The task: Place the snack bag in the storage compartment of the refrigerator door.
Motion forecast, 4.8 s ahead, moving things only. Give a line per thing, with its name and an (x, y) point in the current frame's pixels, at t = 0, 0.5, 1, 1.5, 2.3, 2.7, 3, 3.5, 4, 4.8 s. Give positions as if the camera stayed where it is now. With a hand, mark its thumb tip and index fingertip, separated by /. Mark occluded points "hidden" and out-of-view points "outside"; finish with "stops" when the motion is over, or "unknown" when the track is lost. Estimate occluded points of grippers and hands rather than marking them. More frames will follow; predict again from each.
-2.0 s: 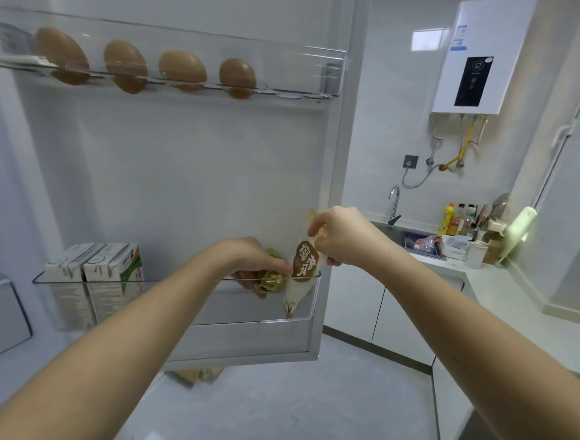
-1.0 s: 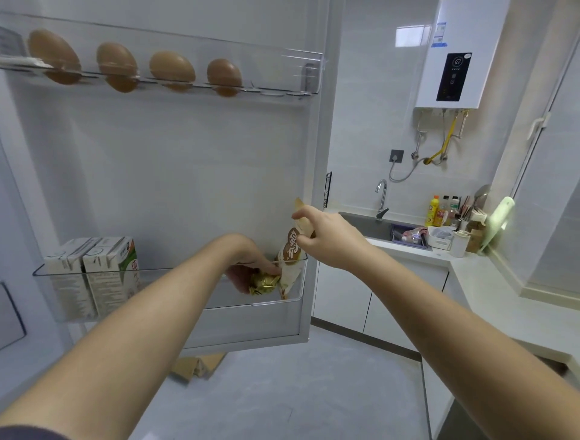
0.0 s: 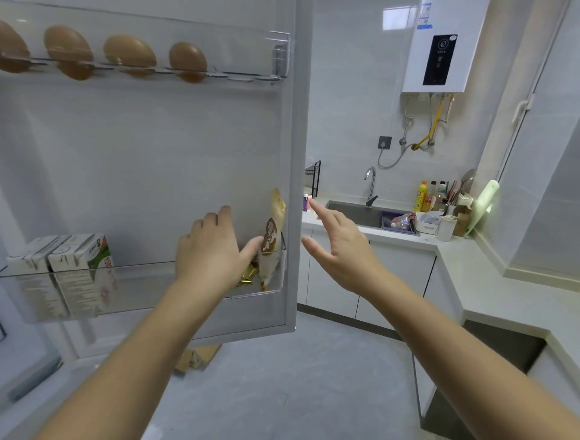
left hand: (259, 231)/(226, 206) (434, 280)/(395, 227) outside outside unknown
right hand: (304, 233)/(310, 194) (473, 281)/(481, 233) outside outside unknown

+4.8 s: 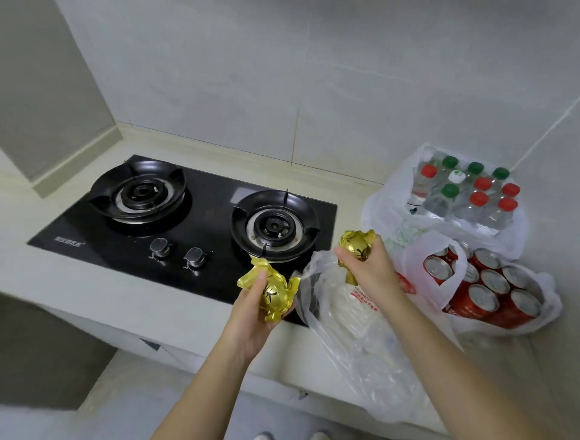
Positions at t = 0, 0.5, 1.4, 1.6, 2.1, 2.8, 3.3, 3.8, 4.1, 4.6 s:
gold foil packet with flared edges: (271, 289) (189, 322) hidden hidden hidden hidden hidden hidden hidden hidden
crumpled gold foil packet: (356, 248) (251, 270) hidden hidden hidden hidden hidden hidden hidden hidden
left hand: (267, 271)/(280, 276) (206, 321)/(201, 311) unknown
right hand: (335, 244)/(352, 240) (241, 272)/(237, 278) unknown

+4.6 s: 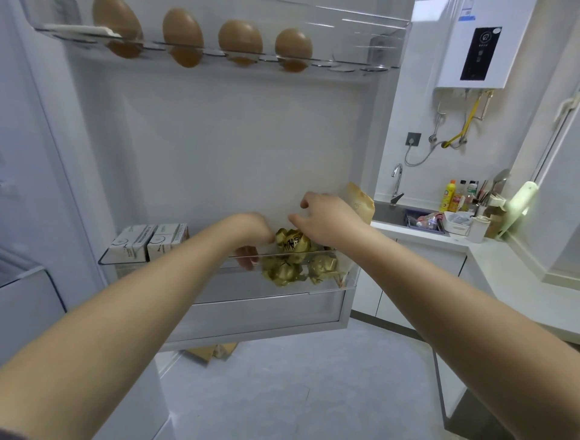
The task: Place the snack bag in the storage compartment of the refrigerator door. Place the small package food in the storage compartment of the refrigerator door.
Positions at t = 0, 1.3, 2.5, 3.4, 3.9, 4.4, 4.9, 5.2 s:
left hand: (270, 237)/(257, 246) outside outside unknown
right hand: (292, 211)/(305, 205) outside unknown

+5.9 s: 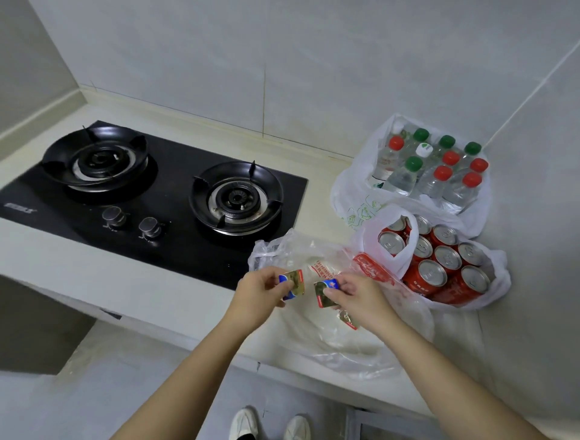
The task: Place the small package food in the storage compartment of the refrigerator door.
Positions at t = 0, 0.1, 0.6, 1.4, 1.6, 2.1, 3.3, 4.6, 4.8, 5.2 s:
small blue and gold butter pack: (291, 284) (275, 278) (164, 314) hidden hidden hidden hidden hidden hidden hidden
small blue and gold butter pack: (327, 292) (311, 283) (215, 288) hidden hidden hidden hidden hidden hidden hidden
left hand: (286, 283)/(291, 281) (270, 278)/(275, 279) (166, 315)/(162, 315) unknown
right hand: (327, 292)/(330, 294) (311, 283)/(312, 286) (216, 284)/(213, 288) unknown

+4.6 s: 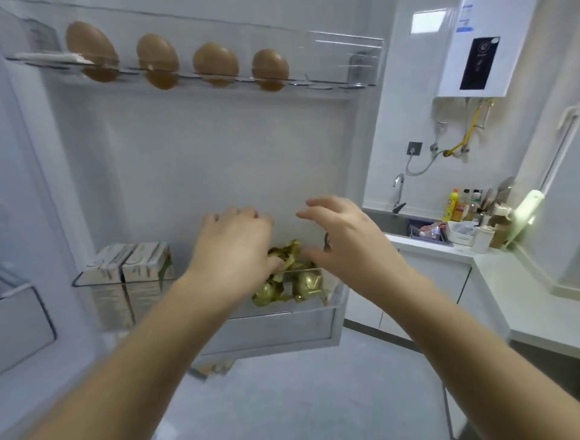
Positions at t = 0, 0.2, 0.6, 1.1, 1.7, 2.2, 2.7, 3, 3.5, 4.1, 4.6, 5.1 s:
small blue and gold butter pack: hidden hidden hidden hidden hidden hidden hidden hidden hidden outside outside (361, 327)
small blue and gold butter pack: hidden hidden hidden hidden hidden hidden hidden hidden hidden outside outside (418, 320)
left hand: (288, 252)/(273, 219) (403, 295)/(378, 208) outside outside unknown
right hand: (303, 248)/(296, 210) (415, 319)/(415, 239) outside outside unknown

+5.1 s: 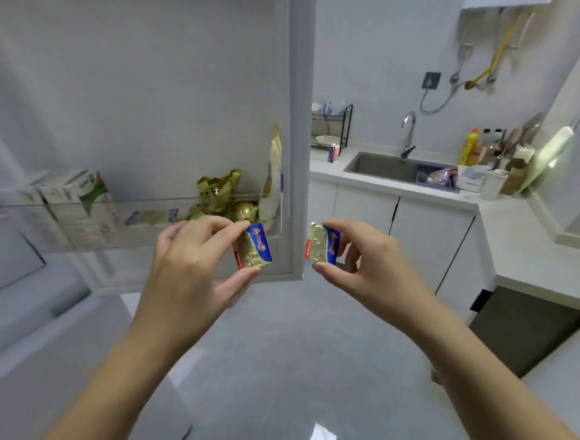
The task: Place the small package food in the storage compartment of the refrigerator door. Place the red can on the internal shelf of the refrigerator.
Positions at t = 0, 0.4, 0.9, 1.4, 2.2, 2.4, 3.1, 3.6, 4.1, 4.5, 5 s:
small blue and gold butter pack: (252, 247) (105, 144) (124, 192) (124, 206) (105, 198) hidden hidden hidden hidden hidden hidden
small blue and gold butter pack: (323, 244) (171, 157) (148, 192) (150, 205) (127, 196) hidden hidden hidden hidden hidden hidden
left hand: (258, 272)/(246, 225) (120, 165)/(120, 134) (135, 200)/(134, 191) (138, 220)/(139, 204) (147, 152)/(138, 114) (203, 161)/(170, 79) (576, 301)/outside outside outside unknown
right hand: (314, 263)/(317, 224) (176, 179)/(170, 141) (150, 205)/(155, 188) (158, 223)/(165, 205) (175, 153)/(169, 93) (235, 175)/(228, 100) outside outside unknown

